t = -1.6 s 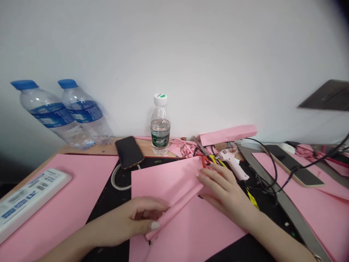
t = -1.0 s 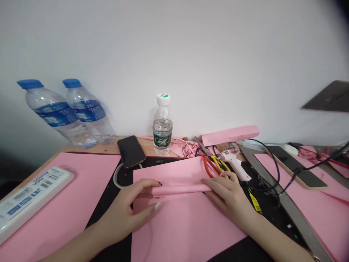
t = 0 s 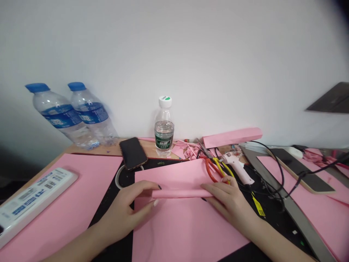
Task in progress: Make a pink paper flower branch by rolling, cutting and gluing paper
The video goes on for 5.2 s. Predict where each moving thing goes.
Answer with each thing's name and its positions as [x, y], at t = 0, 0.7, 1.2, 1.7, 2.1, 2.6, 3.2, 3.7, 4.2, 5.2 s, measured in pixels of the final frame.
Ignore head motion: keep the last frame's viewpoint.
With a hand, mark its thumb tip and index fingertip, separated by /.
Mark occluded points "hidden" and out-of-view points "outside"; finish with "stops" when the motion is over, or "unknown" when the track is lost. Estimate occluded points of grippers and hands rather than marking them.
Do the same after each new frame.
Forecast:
rolled pink paper tube: [183, 194] [187, 194] [192, 198] [196, 202] [197, 204] [197, 205] [197, 205] [196, 207] [195, 209] [195, 211]
left hand: [154, 198]/[159, 189] [153, 197]/[158, 191] [158, 207]/[165, 199] [165, 210]/[172, 205] [165, 213]/[174, 209] [165, 216]/[174, 210] [165, 218]/[175, 211] [166, 217]/[175, 210] [167, 217]/[172, 211] [168, 219]/[172, 214]
right hand: [208, 193]/[201, 188] [208, 194]/[202, 188] [206, 197]/[199, 191] [202, 202]/[194, 196] [200, 205]/[195, 200] [199, 207]/[196, 202] [199, 208]/[197, 205] [197, 211]/[197, 207] [196, 211]/[195, 208] [192, 214]/[199, 215]

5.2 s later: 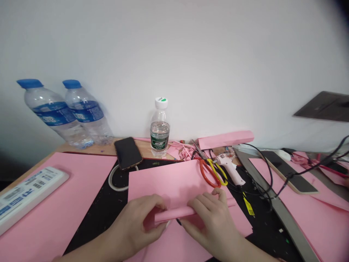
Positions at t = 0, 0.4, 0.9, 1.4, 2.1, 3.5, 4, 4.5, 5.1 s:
rolled pink paper tube: [188, 211] [187, 212] [187, 213] [187, 213] [187, 211] [190, 206] [190, 205] [191, 204] [190, 201]
left hand: [161, 219]/[165, 214] [162, 221]/[164, 216] [162, 221]/[164, 216] [163, 222]/[164, 216] [163, 221]/[165, 216] [159, 214]/[167, 207] [159, 213]/[167, 205] [158, 212]/[166, 205] [157, 205]/[163, 199]
right hand: [185, 213]/[192, 215] [183, 214]/[192, 216] [181, 215]/[192, 217] [183, 216]/[191, 217] [183, 214]/[190, 214] [190, 208]/[190, 205] [190, 207]/[190, 205] [192, 206]/[190, 203] [197, 204]/[187, 198]

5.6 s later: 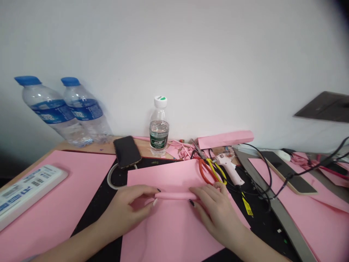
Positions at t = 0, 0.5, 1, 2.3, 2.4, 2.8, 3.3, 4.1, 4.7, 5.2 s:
rolled pink paper tube: [185, 196] [181, 186] [179, 189] [178, 190] [178, 190] [180, 191] [181, 193] [186, 201] [187, 205] [189, 202]
left hand: [153, 199]/[159, 194] [147, 187]/[151, 182] [149, 193]/[152, 184] [151, 195]/[150, 190] [152, 195]/[151, 190] [152, 196]/[152, 192] [154, 200]/[155, 197] [160, 207]/[162, 209] [163, 213]/[163, 214] [161, 213]/[168, 208]
right hand: [198, 200]/[189, 193] [204, 191]/[199, 186] [202, 193]/[197, 189] [204, 193]/[197, 188] [203, 192]/[197, 187] [202, 192]/[197, 186] [199, 193]/[196, 188] [191, 201]/[187, 195] [186, 207]/[184, 200] [189, 206]/[186, 200]

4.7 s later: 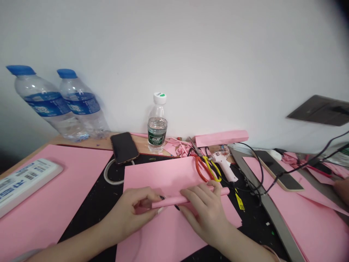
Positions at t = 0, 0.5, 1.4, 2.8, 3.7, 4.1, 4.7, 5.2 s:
rolled pink paper tube: [183, 199] [185, 197] [189, 195] [156, 188] [151, 187] [146, 195] [149, 195] [157, 181]
red and yellow scissors: [202, 160] [202, 160] [202, 160] [202, 160] [203, 162] [209, 167] [234, 160] [222, 175]
left hand: [159, 207]/[159, 208] [158, 206]/[164, 202] [159, 209]/[164, 208] [161, 208]/[168, 194] [153, 192]/[158, 177] [150, 185]/[157, 183] [156, 185]/[161, 189] [170, 169]/[170, 176]
right hand: [181, 201]/[180, 195] [184, 200]/[182, 195] [183, 201]/[182, 195] [188, 204]/[179, 189] [214, 176]/[210, 165] [218, 179]/[210, 170] [225, 165]/[231, 174] [220, 184]/[219, 189]

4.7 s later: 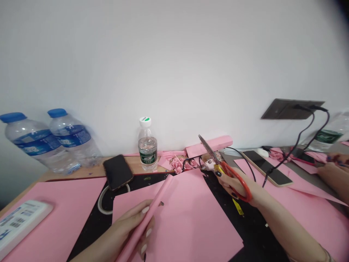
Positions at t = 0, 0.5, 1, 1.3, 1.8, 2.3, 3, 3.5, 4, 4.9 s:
rolled pink paper tube: [146, 219] [151, 202] [154, 190] [155, 189] [153, 195] [155, 192] [156, 193] [154, 194] stops
red and yellow scissors: [222, 166] [213, 183] [208, 194] [206, 198] [200, 204] [201, 206] [202, 207] [202, 211] [202, 212] [202, 218]
left hand: [152, 207]/[158, 209] [162, 187]/[165, 194] [167, 183]/[163, 194] [164, 187]/[168, 190] [168, 188]/[171, 189] [167, 181]/[173, 175] [169, 184]/[174, 188] [171, 184]/[172, 190] [172, 186]/[172, 194] [173, 186]/[171, 196]
right hand: [215, 173]/[223, 180] [211, 193]/[213, 198] [207, 204]/[214, 203] [207, 210]/[212, 205] [206, 219]/[207, 211] [199, 230]/[208, 218] [199, 230]/[207, 217] [205, 236]/[207, 220] [201, 239]/[208, 222] [197, 242]/[209, 226]

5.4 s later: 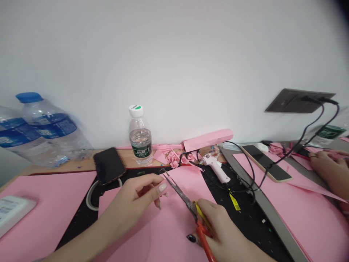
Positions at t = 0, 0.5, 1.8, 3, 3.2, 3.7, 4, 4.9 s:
rolled pink paper tube: [143, 193] [143, 191] [144, 194] [172, 175] [170, 184] [165, 223] [146, 198] [149, 192]
red and yellow scissors: [197, 217] [198, 218] [204, 211] [224, 187] [221, 187] [200, 214] [206, 203] [197, 213]
left hand: [165, 183]/[164, 195] [166, 184]/[164, 196] [169, 186]/[166, 196] [145, 161]/[142, 161] [144, 181]/[144, 178] [173, 223]/[169, 234] [162, 194]/[165, 198] [167, 185]/[165, 199]
right hand: [190, 232]/[205, 226] [190, 230]/[205, 228] [195, 223]/[210, 221] [207, 191]/[206, 199] [204, 190]/[206, 196] [185, 228]/[196, 222] [194, 221]/[202, 207] [197, 238]/[204, 219]

